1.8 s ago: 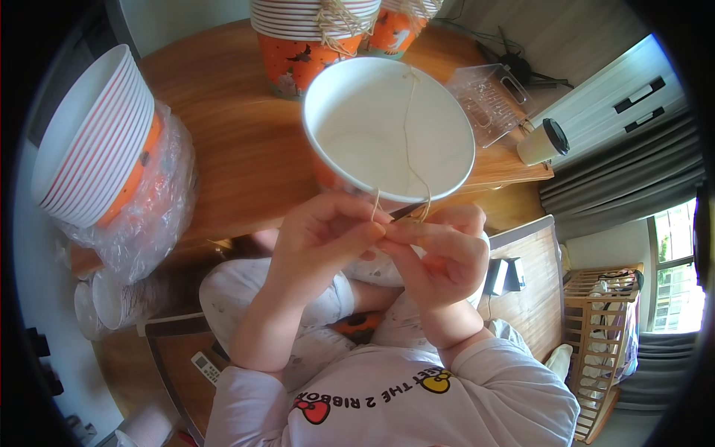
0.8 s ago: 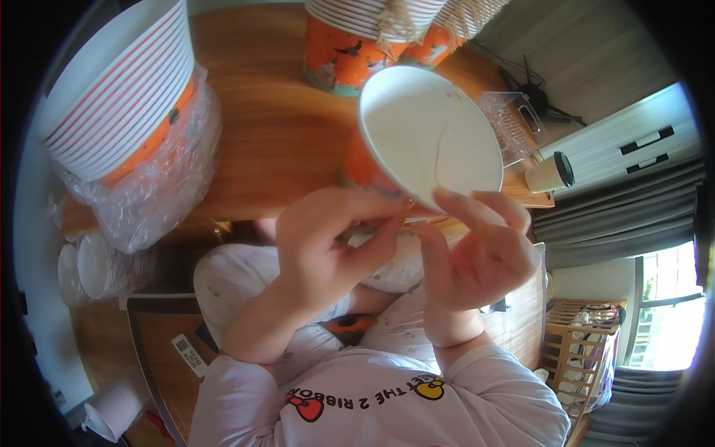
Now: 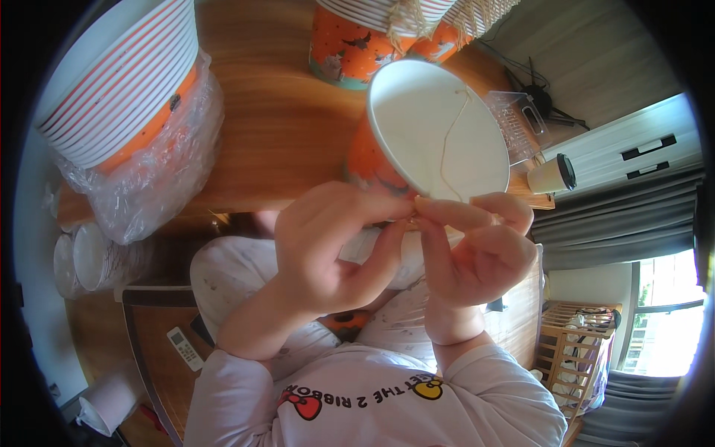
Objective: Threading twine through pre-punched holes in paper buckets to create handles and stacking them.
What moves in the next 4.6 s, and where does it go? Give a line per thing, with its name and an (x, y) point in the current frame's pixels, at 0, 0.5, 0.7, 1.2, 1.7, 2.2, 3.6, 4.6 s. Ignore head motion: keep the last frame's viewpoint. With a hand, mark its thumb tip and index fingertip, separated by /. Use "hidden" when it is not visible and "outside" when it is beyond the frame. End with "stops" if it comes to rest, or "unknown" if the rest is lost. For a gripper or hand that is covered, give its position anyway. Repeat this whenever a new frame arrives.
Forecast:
piece of twine: (444, 159) (444, 159) (443, 160) (445, 162) (444, 162) (445, 163) (455, 173) (455, 174)
left hand: (383, 222)/(397, 208) (383, 220)/(395, 207) (387, 221)/(394, 212) (399, 220)/(401, 214) (402, 224)/(402, 215) (398, 225)/(402, 213) (409, 222)/(409, 210) (411, 242)/(414, 229)
right hand: (413, 217)/(426, 222) (413, 220)/(428, 209) (412, 219)/(425, 200) (417, 221)/(422, 201) (408, 230)/(437, 218) (424, 225)/(454, 254) (406, 232)/(448, 246) (400, 242)/(433, 248)

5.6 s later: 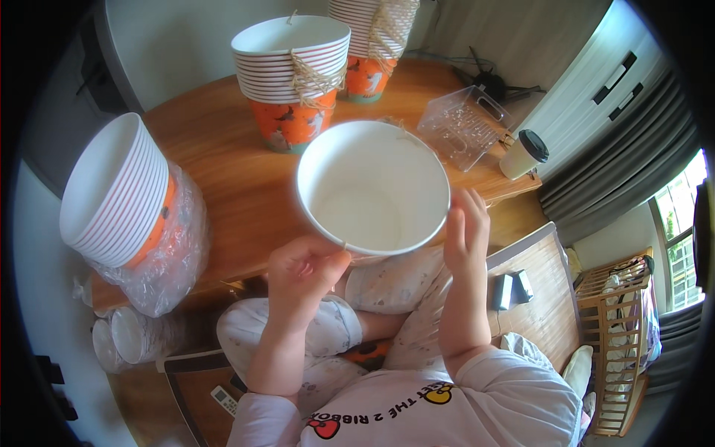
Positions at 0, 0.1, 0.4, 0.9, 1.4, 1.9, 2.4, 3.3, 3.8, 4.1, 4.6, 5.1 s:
orange Halloween paper bucket: (372, 190) (366, 185) (364, 187) (354, 180) (356, 182) outside (301, 16) (282, 32) stops
piece of twine: (446, 212) (442, 205) (439, 206) (423, 211) (427, 179) (387, 85) (351, 22) (315, 60) (308, 60) stops
left hand: (342, 258)/(342, 253) (343, 259)/(343, 252) (345, 260)/(349, 250) (355, 255)/(354, 249) (279, 262)/(287, 272) (273, 233)/(281, 249) (273, 218)/(283, 237) (286, 217)/(289, 237) (288, 217)/(291, 235) (290, 217)/(291, 235) stops
right hand: (446, 207)/(440, 195) (445, 183)/(432, 168) (432, 139)/(403, 135) (422, 159)/(416, 157) (407, 230)/(413, 211) (427, 41)/(424, 30) (356, 24)/(361, 2) (331, 39)/(324, 33) (322, 39)/(311, 31) (323, 44)/(304, 34) (331, 43)/(307, 33) (338, 50)/(312, 40)

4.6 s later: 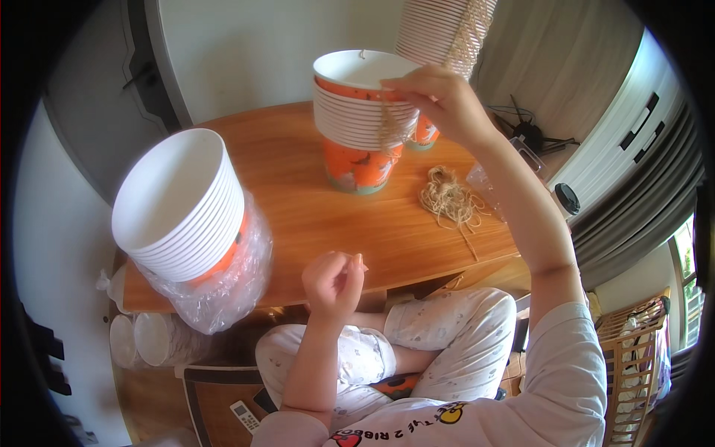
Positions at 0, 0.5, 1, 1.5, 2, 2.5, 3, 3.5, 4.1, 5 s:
orange Halloween paper bucket: (169, 189) (169, 189) (169, 189) (169, 189) (169, 189) (169, 189) (169, 189) (169, 189) (161, 175) (151, 167)
left hand: (358, 257)/(355, 272) (357, 258)/(355, 273) (356, 257)/(354, 274) (358, 258)/(356, 273) (362, 259)/(358, 273) (361, 254)/(354, 272) (357, 238)/(352, 247) (223, 277)/(214, 251) (153, 233)/(151, 226) (120, 191)/(115, 180)
right hand: (406, 96)/(386, 83) (411, 103)/(390, 91) (390, 105)/(388, 91) (395, 108)/(384, 93) (401, 112)/(385, 95) (367, 74)/(372, 59) (368, 59)/(386, 47) (466, 261)/(469, 248) (470, 265)/(469, 253) (463, 260)/(464, 247)

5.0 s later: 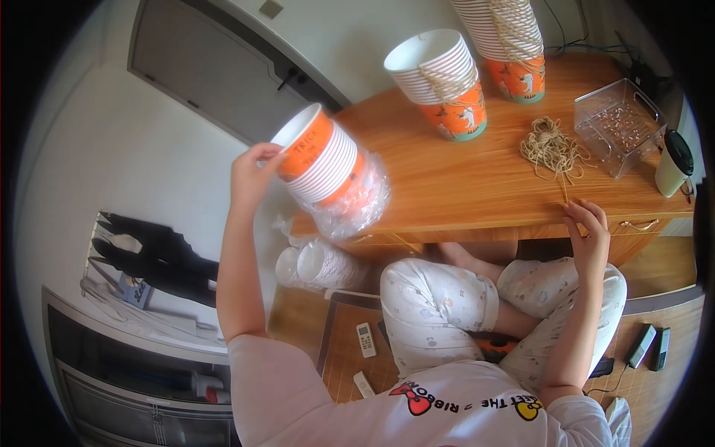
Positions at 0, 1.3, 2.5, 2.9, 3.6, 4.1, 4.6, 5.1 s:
orange Halloween paper bucket: (302, 142) (489, 149) (489, 149) (489, 149) (492, 148) (494, 149) (480, 156) (475, 156)
piece of twine: (564, 187) (585, 229) (579, 269) (530, 255) (470, 249) (468, 213) (467, 208) (471, 203)
left hand: (281, 156)/(278, 151) (574, 221)/(577, 181) (578, 287)/(592, 264) (542, 274)/(543, 268) (475, 217)/(480, 227) (477, 215)/(483, 226) (476, 213)/(482, 223) (474, 212)/(480, 218)
right hand: (574, 220)/(574, 205) (591, 248)/(602, 242) (561, 294)/(579, 276) (534, 272)/(543, 257) (525, 189)/(508, 171) (522, 191)/(506, 178) (502, 197)/(492, 186) (495, 196)/(486, 187)

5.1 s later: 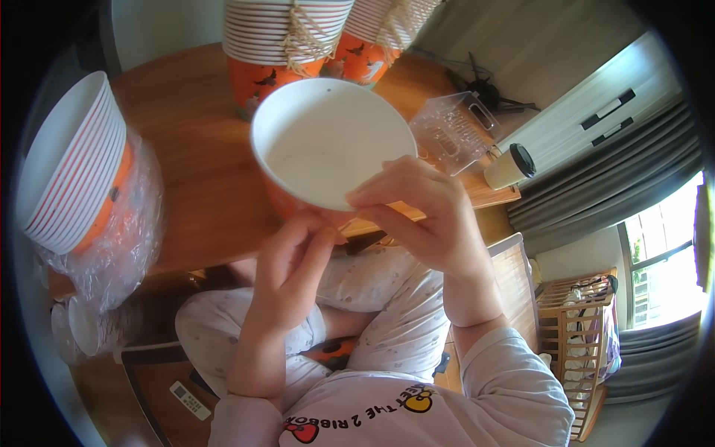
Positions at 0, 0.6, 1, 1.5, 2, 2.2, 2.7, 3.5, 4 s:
piece of twine: (343, 226) (340, 231) (342, 223) (343, 213) (345, 203) (345, 209) (345, 226) (354, 232) (359, 259)
left hand: (327, 232)/(333, 238) (324, 234)/(330, 244) (329, 233)/(331, 239) (319, 226)/(317, 233) (332, 225)/(322, 228) (325, 223)/(318, 227) (341, 234)/(320, 228) (352, 251)/(357, 243) (343, 247)/(343, 238)
right hand: (372, 212)/(364, 200) (506, 137)/(509, 129) (478, 168)/(482, 157) (393, 209)/(391, 192) (372, 215)/(363, 202) (358, 222)/(336, 201) (357, 216)/(356, 190) (357, 278)/(378, 258) (366, 294)/(392, 264)

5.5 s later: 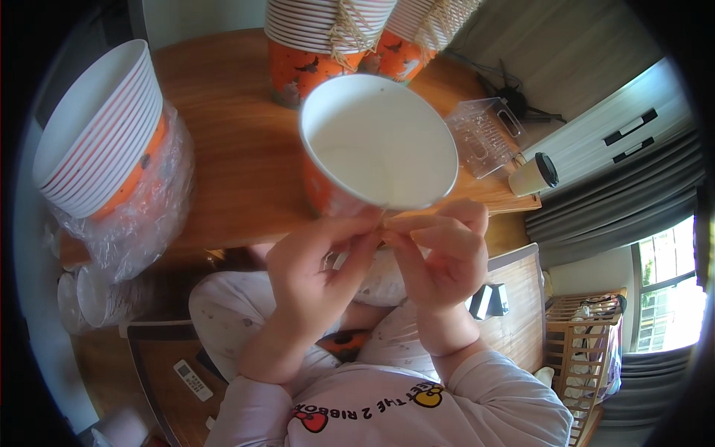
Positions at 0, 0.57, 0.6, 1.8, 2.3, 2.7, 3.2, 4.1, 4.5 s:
piece of twine: (383, 219) (373, 216) (371, 215) (401, 231) (376, 218) (384, 220) (381, 219) (377, 216) (376, 210)
left hand: (373, 237)/(367, 221) (357, 230)/(352, 214) (356, 230)/(352, 213) (349, 231)/(350, 218) (360, 237)/(359, 222) (370, 228)/(374, 215) (372, 230)/(371, 218) (369, 229)/(376, 224) (369, 222)/(374, 215)
right hand: (382, 232)/(415, 229) (374, 230)/(400, 220) (374, 232)/(399, 223) (370, 219)/(422, 238) (384, 225)/(427, 240) (390, 239)/(432, 255) (382, 239)/(415, 246) (390, 240)/(413, 237) (379, 238)/(399, 228)

